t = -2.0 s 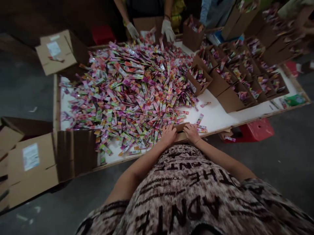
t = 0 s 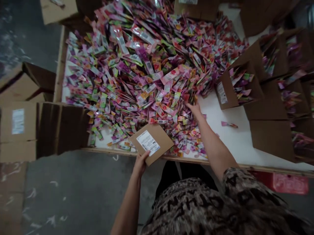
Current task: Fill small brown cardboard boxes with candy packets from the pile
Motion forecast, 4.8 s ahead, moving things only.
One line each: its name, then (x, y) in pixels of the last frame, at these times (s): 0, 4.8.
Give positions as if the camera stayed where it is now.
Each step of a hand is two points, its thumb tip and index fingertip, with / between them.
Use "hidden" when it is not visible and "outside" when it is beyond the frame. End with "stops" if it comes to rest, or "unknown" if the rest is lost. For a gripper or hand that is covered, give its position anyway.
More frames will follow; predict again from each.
small brown cardboard box: (152, 143) (253, 133)
right hand: (184, 102)/(188, 98) (151, 152)/(155, 151)

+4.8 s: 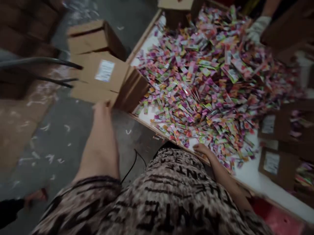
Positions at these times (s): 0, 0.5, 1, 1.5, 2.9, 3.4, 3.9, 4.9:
small brown cardboard box: hidden (193, 127) (226, 157) (224, 165) (161, 163) (192, 145) (200, 140) hidden
handful of colorful candy packets: hidden hidden hidden hidden hidden hidden (239, 114) (201, 135)
right hand: (195, 145)/(197, 145) (218, 138)/(218, 131) (253, 164)/(240, 156) (228, 161)/(231, 152) (180, 143)/(177, 139) (212, 141)/(206, 137) (230, 124)/(233, 122) (220, 136)/(218, 132)

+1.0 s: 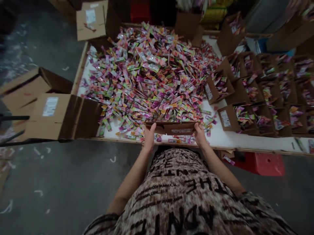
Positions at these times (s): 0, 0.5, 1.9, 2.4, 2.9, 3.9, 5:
small brown cardboard box: (173, 129) (180, 136) (123, 164) (154, 135) (162, 128) hidden (161, 123)
handful of colorful candy packets: hidden hidden hidden hidden (185, 93) (156, 122) hidden
left hand: (155, 124)/(152, 121) (168, 135)/(165, 129) (119, 168)/(105, 161) (148, 140)/(141, 137) (161, 133)/(157, 132) unknown
right hand: (193, 123)/(190, 123) (184, 132)/(186, 124) (146, 139)/(143, 138) (173, 124)/(168, 123) (183, 104)/(185, 102) (170, 116)/(169, 114) (182, 101)/(183, 93)

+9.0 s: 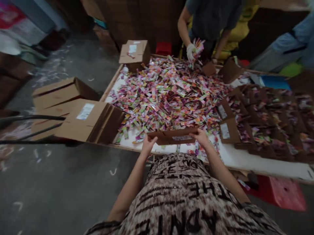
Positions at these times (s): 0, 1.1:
small brown cardboard box: (173, 136) (195, 143)
left hand: (157, 137)/(154, 136) (183, 145)/(183, 142)

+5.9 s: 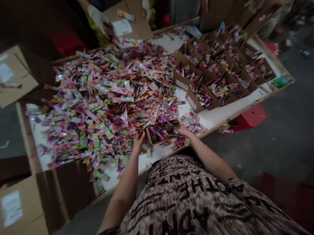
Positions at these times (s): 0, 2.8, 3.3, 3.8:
small brown cardboard box: (163, 133) (199, 99) stops
small brown cardboard box: (17, 209) hidden (92, 169) (156, 150)
right hand: (175, 130)/(176, 129) (174, 133)/(169, 131) (167, 132)/(164, 123) (172, 130)/(172, 125)

